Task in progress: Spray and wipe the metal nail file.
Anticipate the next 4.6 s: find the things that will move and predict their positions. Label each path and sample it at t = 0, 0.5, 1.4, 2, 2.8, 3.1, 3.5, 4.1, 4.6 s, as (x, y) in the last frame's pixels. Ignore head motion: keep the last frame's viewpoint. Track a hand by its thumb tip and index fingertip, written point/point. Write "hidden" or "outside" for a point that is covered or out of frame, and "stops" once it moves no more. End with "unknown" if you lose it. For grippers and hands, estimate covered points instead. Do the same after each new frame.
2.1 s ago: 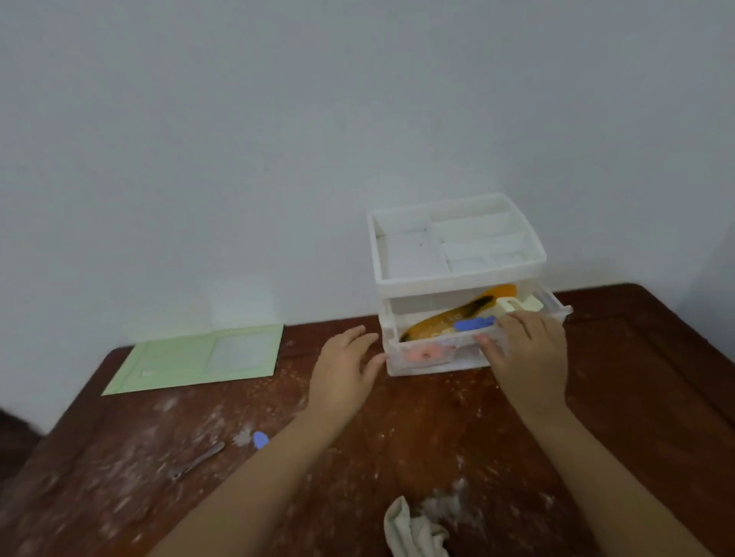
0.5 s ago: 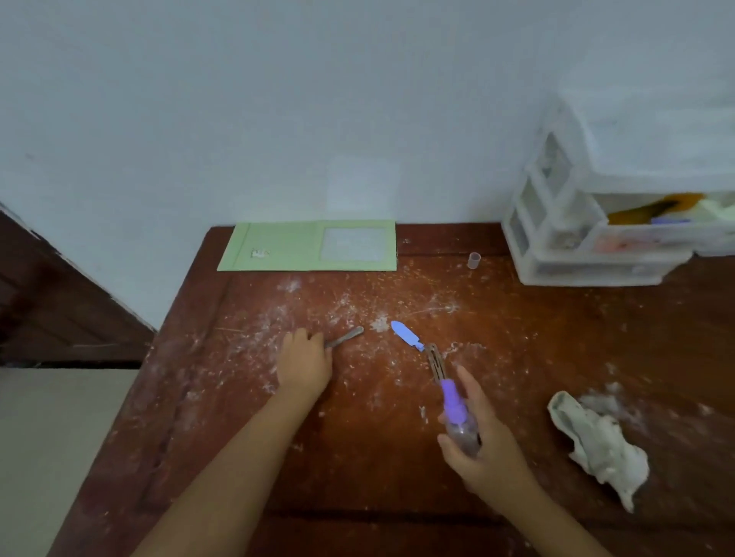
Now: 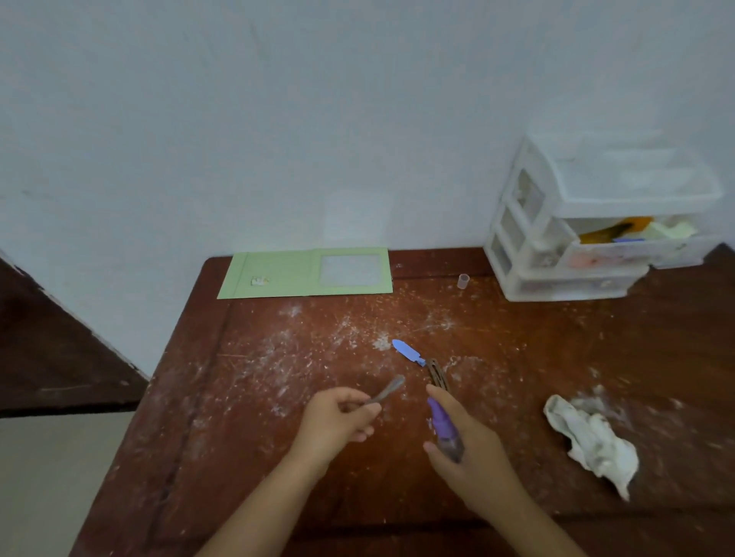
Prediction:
metal nail file: (380, 395) (383, 449) (390, 448) (394, 430) (385, 438) (380, 428) (399, 413) (554, 413) (626, 471)
spray bottle with purple nozzle: (447, 434) (421, 455) (430, 456) (424, 444) (420, 456) (441, 438) (445, 459) (490, 469) (545, 482)
white cloth: (594, 443) (594, 443) (594, 443) (594, 443) (594, 443) (594, 443) (594, 443) (618, 419) (588, 415)
left hand: (375, 408)/(374, 407) (376, 448)/(380, 452) (379, 447)/(387, 435) (393, 450)/(389, 433) (387, 448)/(385, 435) (369, 452)/(370, 434) (376, 440)/(378, 425) (517, 441)/(520, 436) (575, 485)/(592, 477)
right hand: (418, 440)/(424, 383) (411, 451)/(396, 401) (414, 457)/(404, 401) (409, 466)/(390, 407) (403, 455)/(387, 404) (408, 446)/(417, 393) (415, 488)/(426, 432) (591, 400)/(578, 383) (595, 420)/(571, 412)

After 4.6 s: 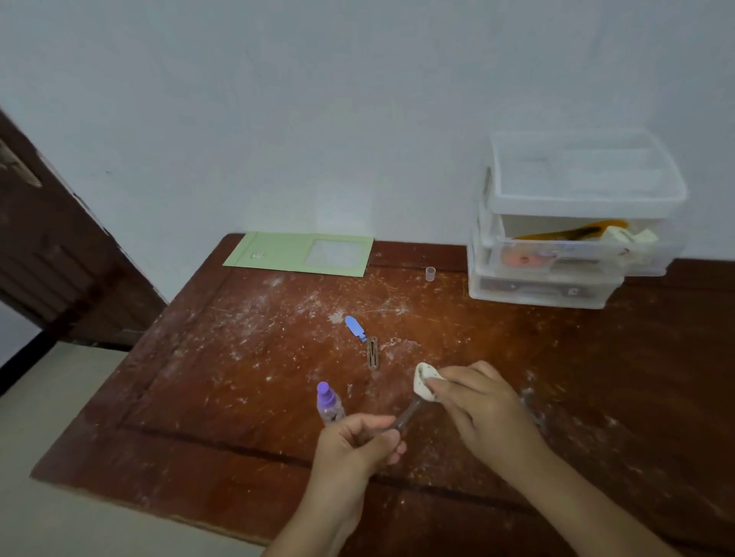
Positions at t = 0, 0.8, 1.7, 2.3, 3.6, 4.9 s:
metal nail file: (404, 417) (427, 418) (406, 407) (414, 371) (427, 405) (425, 416)
white cloth: (428, 382) (477, 438) (486, 411) (465, 432) (491, 426) (480, 410)
left hand: (397, 437)/(401, 428) (401, 435)/(412, 424) (386, 425)/(391, 420) (414, 379)/(444, 380) (417, 421)/(440, 434) (402, 438)/(426, 450)
right hand: (441, 391)/(428, 382) (442, 391)/(436, 394) (454, 370)/(451, 374) (440, 377)/(433, 392) (461, 392)/(432, 351) (468, 355)/(455, 370)

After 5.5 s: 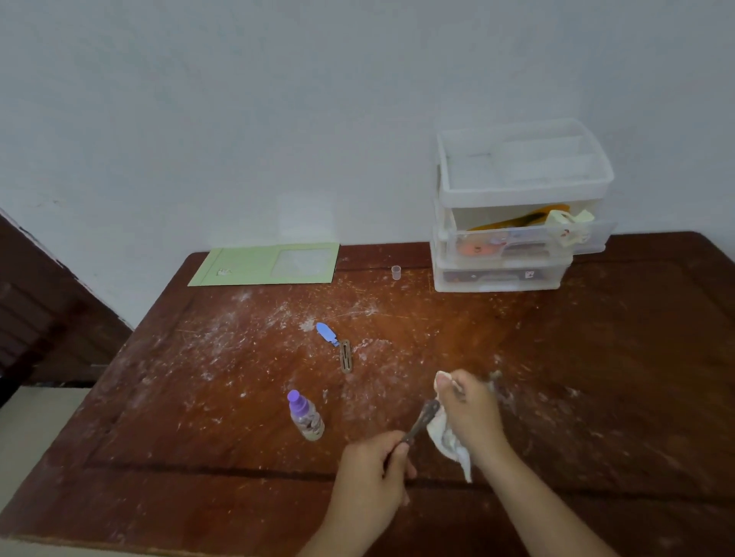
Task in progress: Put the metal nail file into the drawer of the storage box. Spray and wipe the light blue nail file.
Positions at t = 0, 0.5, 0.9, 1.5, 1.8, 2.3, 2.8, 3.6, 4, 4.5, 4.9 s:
metal nail file: (418, 425) (444, 296) (510, 208) hidden hidden hidden hidden hidden hidden hidden hidden
spray bottle with purple nozzle: (305, 416) (305, 416) (305, 416) (305, 416) (305, 416) (335, 387) (391, 395) (335, 389) (330, 424) (357, 406) (353, 405)
white cloth: (448, 431) (473, 436) stops
light blue nail file: (327, 333) (327, 333) (327, 333) (327, 333) (327, 333) (327, 333) (322, 346) (310, 376) (317, 413) (328, 408) (329, 399)
left hand: (400, 441)/(420, 467) (422, 312)/(430, 319) (495, 208)/(492, 208) (404, 254)/(403, 239) (278, 360)/(271, 350) (281, 369)/(280, 367) (330, 338)/(336, 334) (294, 380)/(287, 373) (303, 418)/(299, 411) (312, 421)/(309, 414) (320, 425)/(319, 411)
right hand: (436, 372)/(439, 396) (494, 299)/(502, 294) (523, 233)/(534, 238) (509, 240)/(522, 235) (318, 397)/(326, 370) (328, 391)/(327, 379) (386, 388)/(400, 352) (322, 394)/(310, 347) (325, 421)/(313, 379) (346, 410)/(343, 362) (346, 420)/(324, 372)

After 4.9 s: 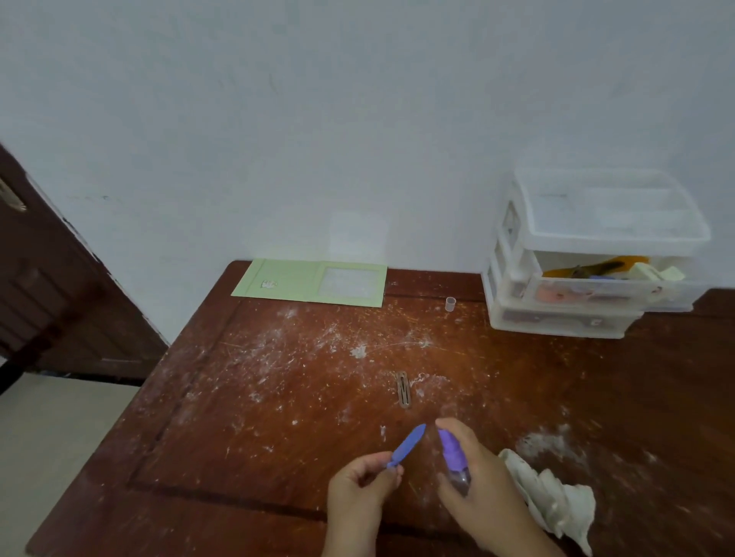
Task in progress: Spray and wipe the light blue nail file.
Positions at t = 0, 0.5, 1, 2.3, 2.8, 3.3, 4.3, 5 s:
spray bottle with purple nozzle: (456, 465) (435, 484) (455, 459) (423, 478) stops
white cloth: (555, 498) (555, 498) (555, 498) (492, 422) (481, 402) (501, 449) (512, 450) (442, 407)
light blue nail file: (407, 446) (407, 461) (410, 444) (413, 405) (426, 420) (449, 427) (464, 414) (459, 375)
left hand: (397, 474)/(401, 461) (408, 467)/(413, 464) (395, 464)/(402, 458) (395, 413)/(399, 402) (403, 427)/(408, 426) (421, 434)/(442, 434) (451, 441)/(453, 447) (425, 403)/(431, 408)
right hand: (433, 474)/(418, 421) (418, 476)/(398, 426) (434, 458)/(426, 410) (480, 421)/(475, 396) (480, 401)/(467, 391) (457, 401)/(458, 402) (472, 401)/(464, 400) (440, 388)/(420, 378)

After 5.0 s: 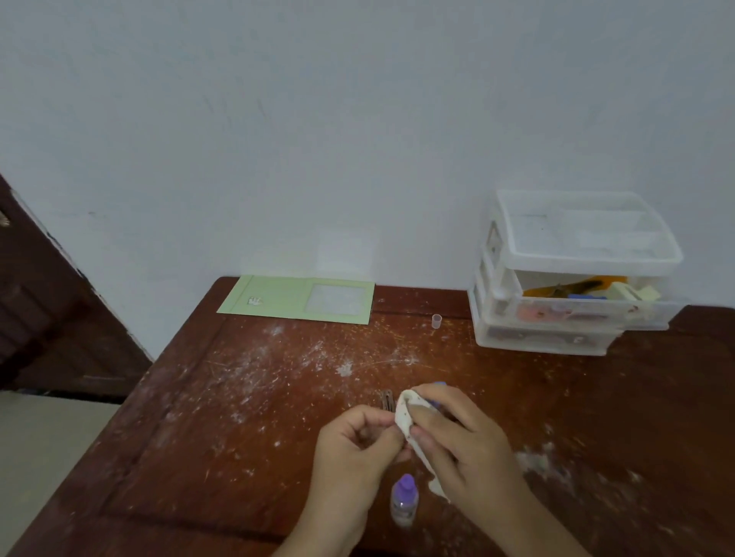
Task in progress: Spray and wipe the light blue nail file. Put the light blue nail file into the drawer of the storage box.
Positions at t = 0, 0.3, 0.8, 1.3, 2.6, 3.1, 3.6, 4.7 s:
white cloth: (416, 431) (433, 408) (426, 430) (475, 483) (516, 463) (496, 503) hidden (515, 518)
light blue nail file: (436, 396) (409, 425) (405, 441) (428, 422) (430, 462) (438, 402) (551, 281) hidden
left hand: (404, 424)/(407, 430) (394, 442)/(388, 450) (390, 455)/(392, 469) (412, 444)/(402, 406) (417, 465)/(441, 495) (429, 407)/(443, 427) (546, 277)/(545, 268) (333, 444)/(322, 414)
right hand: (415, 410)/(398, 399) (433, 385)/(420, 395) (431, 422)/(417, 413) (439, 423)/(439, 446) (520, 405)/(509, 422) (486, 459)/(487, 457) (586, 306)/(590, 306) (391, 534)/(394, 450)

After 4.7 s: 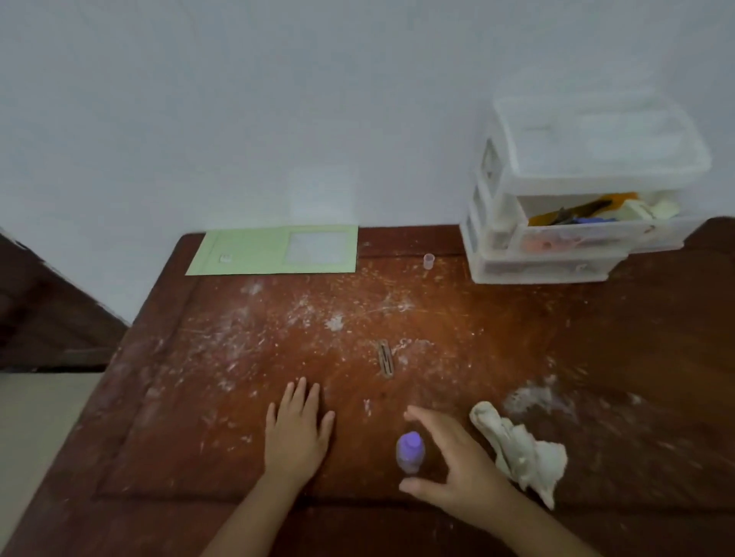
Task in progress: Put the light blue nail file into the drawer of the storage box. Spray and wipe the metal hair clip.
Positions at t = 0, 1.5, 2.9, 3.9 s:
spray bottle with purple nozzle: (410, 453) (458, 493) (480, 511) (456, 488)
metal hair clip: (386, 359) (397, 457) (406, 453) (394, 484)
left hand: (331, 402)/(316, 372) (401, 497)/(399, 459) (395, 464)/(401, 449) (378, 481)/(385, 465)
right hand: (402, 502)/(398, 409) (423, 480)/(440, 428) (441, 513)/(443, 440) (427, 489)/(417, 448)

